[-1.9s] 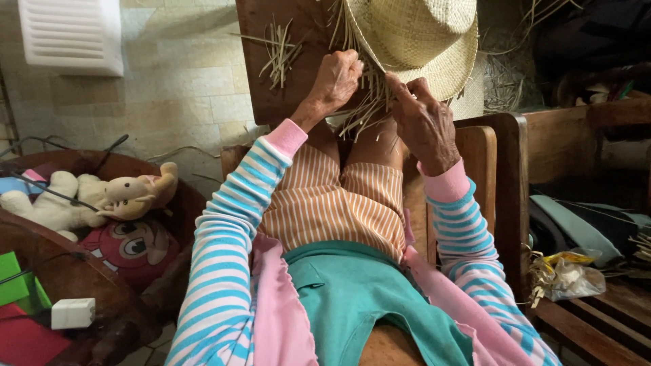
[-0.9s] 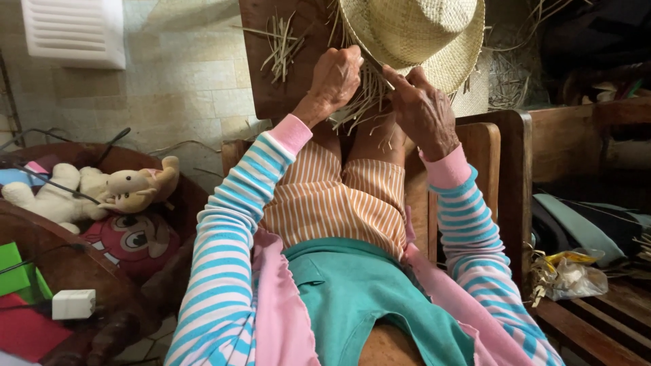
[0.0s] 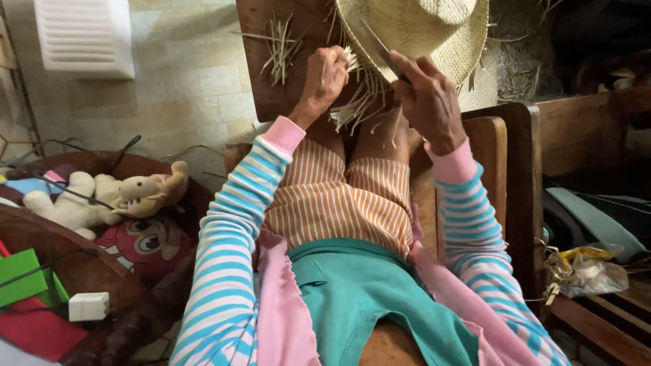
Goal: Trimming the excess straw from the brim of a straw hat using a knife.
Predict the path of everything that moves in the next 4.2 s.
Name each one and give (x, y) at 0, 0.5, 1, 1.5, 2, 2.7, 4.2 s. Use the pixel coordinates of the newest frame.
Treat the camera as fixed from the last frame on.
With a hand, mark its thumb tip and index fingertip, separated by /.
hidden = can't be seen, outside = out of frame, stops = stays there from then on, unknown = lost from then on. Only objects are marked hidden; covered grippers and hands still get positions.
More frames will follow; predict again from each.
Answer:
woven straw hat: (415, 28) (411, 35) (410, 31) (397, 12) (418, 22) (416, 29) (413, 31)
black-handled knife: (384, 54) (378, 72) (369, 70) (356, 57) (404, 42) (389, 71) (387, 51)
left hand: (344, 57)/(342, 74) (351, 63)/(338, 81) (351, 64)/(348, 76) (349, 67)/(349, 70) (325, 39)/(299, 14) (362, 73)/(361, 82) (326, 41)/(319, 44)
right hand: (400, 77)/(393, 56) (396, 96)/(387, 76) (389, 92)/(380, 74) (377, 93)/(363, 70) (399, 72)/(407, 56) (405, 95)/(401, 73) (387, 85)/(387, 50)

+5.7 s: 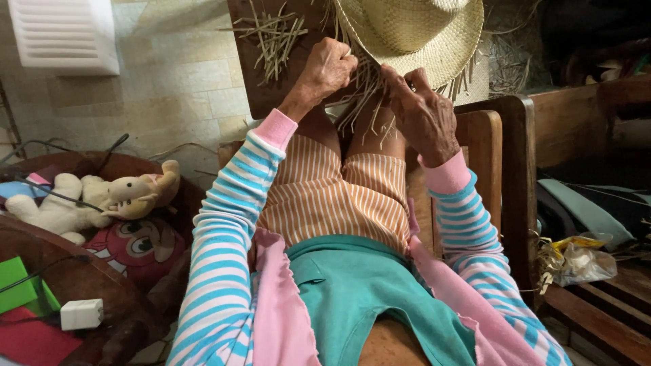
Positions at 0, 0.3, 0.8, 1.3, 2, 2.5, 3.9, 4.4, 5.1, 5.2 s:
woven straw hat: (411, 27) (410, 27) (400, 29) (404, 25) (423, 39) (416, 37) (414, 37) (416, 40) stops
black-handled knife: (374, 61) (371, 59) (361, 58) (397, 49) (413, 61) (369, 79) (364, 49) (371, 75) (380, 72) (376, 78)
left hand: (349, 60)/(340, 72) (338, 61)/(341, 71) (347, 61)/(342, 71) (306, 32)/(309, 41) (348, 61)/(338, 67) (343, 57)/(337, 70) (336, 29)/(304, 28) (345, 67)/(336, 68) (350, 75)/(341, 79) (349, 71)/(337, 78)
right hand: (397, 85)/(387, 68) (393, 82)/(383, 63) (380, 80)/(370, 59) (386, 84)/(407, 43) (404, 94)/(411, 74) (384, 112)/(376, 83) (371, 75)/(367, 48) (386, 106)/(378, 80) (399, 104)/(392, 78) (397, 109)/(387, 82)

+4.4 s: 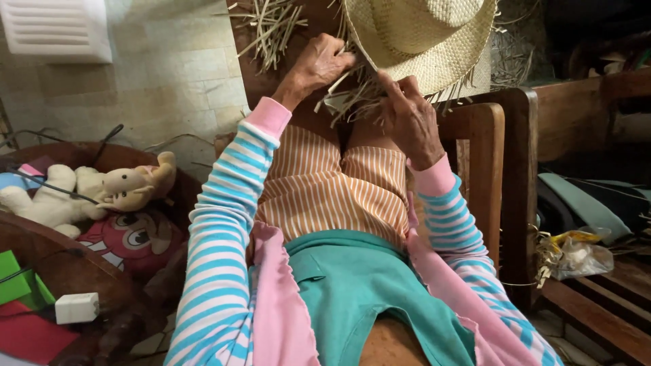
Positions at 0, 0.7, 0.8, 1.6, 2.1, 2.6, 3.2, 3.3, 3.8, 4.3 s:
black-handled knife: (374, 67) (384, 63) (380, 70) (375, 60) (358, 50) (379, 42) (388, 64) (387, 63) (375, 58) (382, 40)
left hand: (347, 58)/(338, 59) (352, 67)/(342, 70) (350, 62)/(339, 69) (342, 59)/(346, 69) (349, 56)/(344, 60) (359, 34)/(332, 49) (353, 58)/(344, 69) (353, 58)/(341, 67) (354, 52)/(352, 62) unknown
right hand: (389, 99)/(381, 72) (402, 97)/(396, 70) (401, 102)/(391, 74) (390, 91)/(385, 64) (370, 71)/(364, 51) (393, 67)/(389, 43) (404, 89)/(397, 69) (405, 85)/(396, 67) (398, 78)/(386, 62) (399, 68)/(393, 45)

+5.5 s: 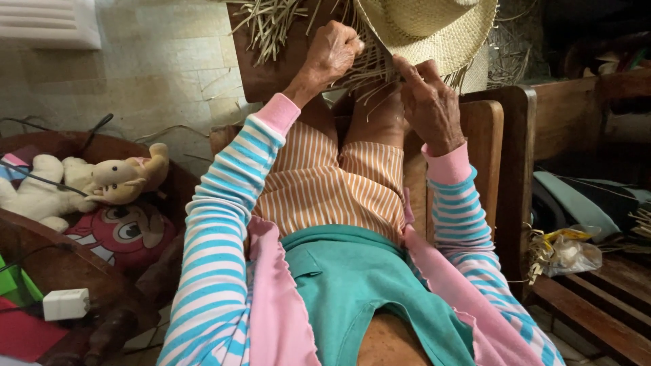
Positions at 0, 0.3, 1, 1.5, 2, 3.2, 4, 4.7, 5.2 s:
woven straw hat: (427, 24) (424, 24) (411, 19) (413, 16) (411, 15) (403, 19) (423, 33) stops
black-handled knife: (388, 53) (383, 45) (359, 27) (378, 38) (374, 36) (420, 26) (386, 42) (358, 39) (356, 38)
left hand: (354, 45)/(342, 53) (342, 42)/(346, 54) (341, 46)/(349, 47) (339, 33)/(340, 43) (333, 28)/(322, 41) outside/(296, 7) (334, 29)/(321, 41) (332, 24)/(327, 35) (334, 29)/(329, 31)
right hand: (411, 81)/(398, 57) (406, 73)/(395, 52) (372, 49)/(366, 25) (404, 62)/(390, 42) (396, 55)/(383, 36) (396, 56)/(423, 11) (394, 79)/(395, 51) (372, 83)/(367, 49) (373, 80)/(365, 48)

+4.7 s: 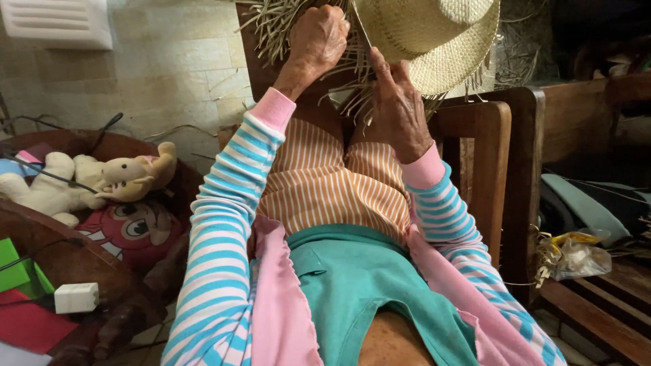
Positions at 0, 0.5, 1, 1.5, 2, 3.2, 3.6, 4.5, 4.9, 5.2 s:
black-handled knife: (366, 39) (364, 38) (362, 34) (383, 33) (368, 59) (358, 27) (389, 29) (376, 52) (369, 40) (376, 37)
left hand: (340, 25)/(335, 35) (342, 30)/(337, 32) (362, 23)/(350, 36) (372, 18)/(334, 3) (337, 51)/(329, 49) (352, 46)/(357, 45) (371, 39)/(339, 38) (341, 43)/(340, 40) (343, 30)/(344, 45) (357, 36)/(358, 41)
right hand: (380, 83)/(375, 49) (380, 80)/(373, 48) (370, 60)/(359, 31) (396, 59)/(392, 30) (386, 94)/(379, 67) (372, 53)/(365, 28) (404, 58)/(399, 28) (393, 82)/(387, 57) (386, 70)/(379, 45) (372, 51)/(367, 31)

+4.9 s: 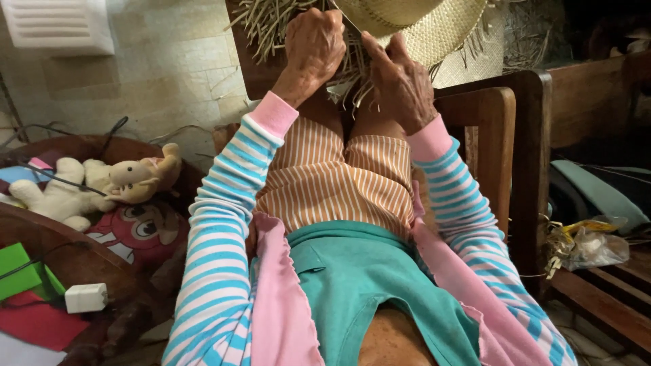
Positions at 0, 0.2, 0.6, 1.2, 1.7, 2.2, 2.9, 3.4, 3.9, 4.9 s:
woven straw hat: (411, 19) (415, 22) (420, 20) (414, 18) (414, 18) (410, 18) (413, 14) outside outside outside
black-handled knife: (358, 30) (365, 26) (376, 19) (373, 44) (371, 39) (364, 36) (380, 18) (410, 31) (379, 26) (351, 21)
left hand: (333, 21)/(334, 37) (346, 26)/(348, 32) outside (345, 39)/(346, 51) (340, 33)/(331, 45) (336, 40)/(333, 42) unknown
right hand: (378, 60)/(368, 34) (362, 42)/(355, 21) (395, 51)/(387, 21) (391, 70)/(383, 50) (396, 63)/(385, 44) (387, 59)/(379, 40) (392, 38)/(389, 6) (405, 66)/(420, 40) (382, 68)/(387, 28) (369, 64)/(361, 28)

